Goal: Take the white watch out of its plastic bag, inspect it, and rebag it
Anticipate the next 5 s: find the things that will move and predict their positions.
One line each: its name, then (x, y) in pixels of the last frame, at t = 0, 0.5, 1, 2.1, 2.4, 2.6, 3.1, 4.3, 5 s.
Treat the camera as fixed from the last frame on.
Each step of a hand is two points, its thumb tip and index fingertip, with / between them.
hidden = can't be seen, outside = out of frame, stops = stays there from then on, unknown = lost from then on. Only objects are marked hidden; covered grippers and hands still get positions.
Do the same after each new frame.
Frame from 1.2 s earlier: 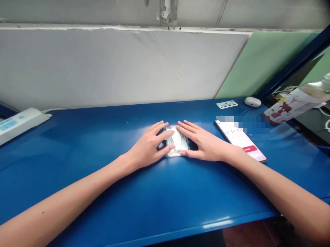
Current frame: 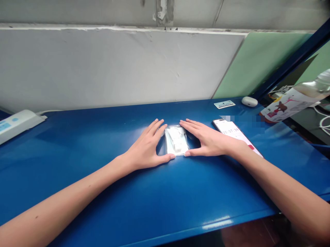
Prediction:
clear plastic bag with white label: (176, 141) (176, 141) (176, 141) (176, 141) (176, 140) (176, 140) (172, 134) (172, 138) (172, 138)
white wristwatch: (176, 139) (176, 139) (176, 139) (176, 139) (177, 138) (177, 138) (172, 132) (174, 137) (175, 137)
left hand: (174, 157)/(169, 125) (174, 158)/(170, 127) (173, 156)/(166, 126) (173, 157)/(167, 128) (174, 154)/(166, 126) (174, 155)/(168, 126) (161, 138)/(164, 126) (171, 150)/(165, 128) (171, 147)/(164, 127)
right hand: (186, 157)/(179, 123) (185, 157)/(180, 123) (185, 158)/(180, 124) (185, 158)/(181, 124) (185, 155)/(181, 124) (186, 155)/(180, 123) (186, 139)/(184, 127) (186, 147)/(181, 127) (185, 147)/(182, 125)

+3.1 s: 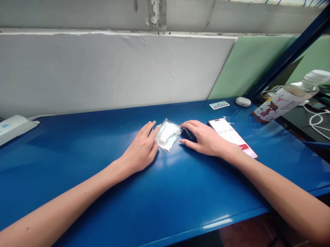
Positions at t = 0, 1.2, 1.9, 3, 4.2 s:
left hand: (157, 141)/(160, 128) (167, 152)/(161, 130) (167, 149)/(160, 130) (163, 142)/(161, 132) (167, 149)/(159, 129)
right hand: (181, 141)/(180, 129) (182, 149)/(176, 128) (181, 148)/(178, 127) (184, 140)/(176, 136) (181, 150)/(179, 127)

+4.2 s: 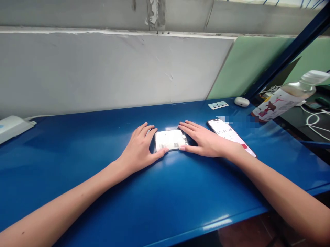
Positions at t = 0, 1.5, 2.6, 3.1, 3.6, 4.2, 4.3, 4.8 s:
right hand: (181, 150)/(178, 127) (184, 136)/(171, 127) (184, 135)/(180, 137) (179, 145)/(175, 134) (177, 145)/(173, 139) (184, 140)/(179, 137) (185, 139)/(182, 136) (179, 145)/(174, 135)

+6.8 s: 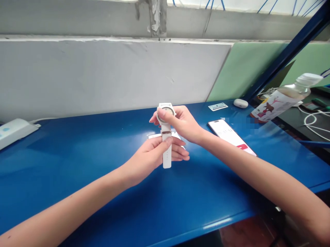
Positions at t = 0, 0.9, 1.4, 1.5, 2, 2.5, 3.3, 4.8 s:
white wristwatch: (166, 125) (160, 125) (162, 125) (162, 124) (163, 121) (164, 122) (161, 115) (164, 121)
left hand: (178, 138)/(185, 146) (170, 137)/(180, 140) (172, 136)/(180, 143) (171, 136)/(179, 143) (172, 134)/(177, 140) (169, 133)/(179, 141) (169, 129)/(172, 125) (173, 131)/(176, 138)
right hand: (157, 110)/(155, 126) (157, 101)/(145, 118) (159, 105)/(143, 113) (160, 104)/(144, 112) (160, 104)/(146, 110) (154, 108)/(145, 114) (155, 103)/(152, 109) (159, 96)/(144, 110)

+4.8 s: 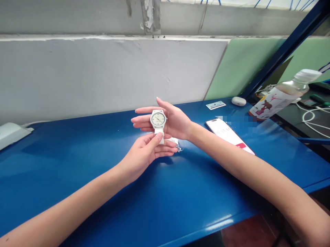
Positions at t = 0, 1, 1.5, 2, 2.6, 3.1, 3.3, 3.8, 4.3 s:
white wristwatch: (159, 123) (156, 120) (158, 119) (151, 119) (160, 124) (163, 126) (163, 125) (168, 113) (163, 123)
left hand: (168, 132)/(172, 140) (165, 127)/(170, 139) (152, 125)/(161, 134) (145, 124)/(162, 135) (168, 138)/(180, 145) (173, 150)/(184, 147) (173, 148)/(182, 147) (151, 128)/(167, 131) (171, 139)/(174, 137)
right hand: (153, 97)/(137, 112) (151, 104)/(141, 113) (159, 104)/(141, 105) (152, 106)/(145, 112) (149, 104)/(136, 113) (150, 109)/(136, 108) (152, 109)/(140, 106) (172, 89)/(154, 90) (162, 116)/(158, 116)

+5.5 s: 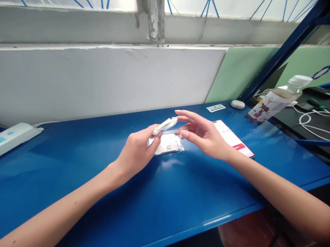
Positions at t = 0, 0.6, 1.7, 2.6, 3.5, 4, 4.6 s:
white wristwatch: (166, 126) (183, 131) (182, 136) hidden hidden hidden hidden
left hand: (162, 136)/(166, 130) (172, 152)/(169, 132) (169, 148)/(168, 135) (170, 148)/(169, 136) (171, 150)/(170, 135) (172, 152)/(170, 135) (171, 153)/(169, 136)
right hand: (182, 132)/(176, 112) (189, 133)/(185, 130) (186, 140)/(181, 135) (185, 143)/(176, 142) (181, 156)/(174, 146) (184, 141)/(182, 141) (180, 150)/(173, 142)

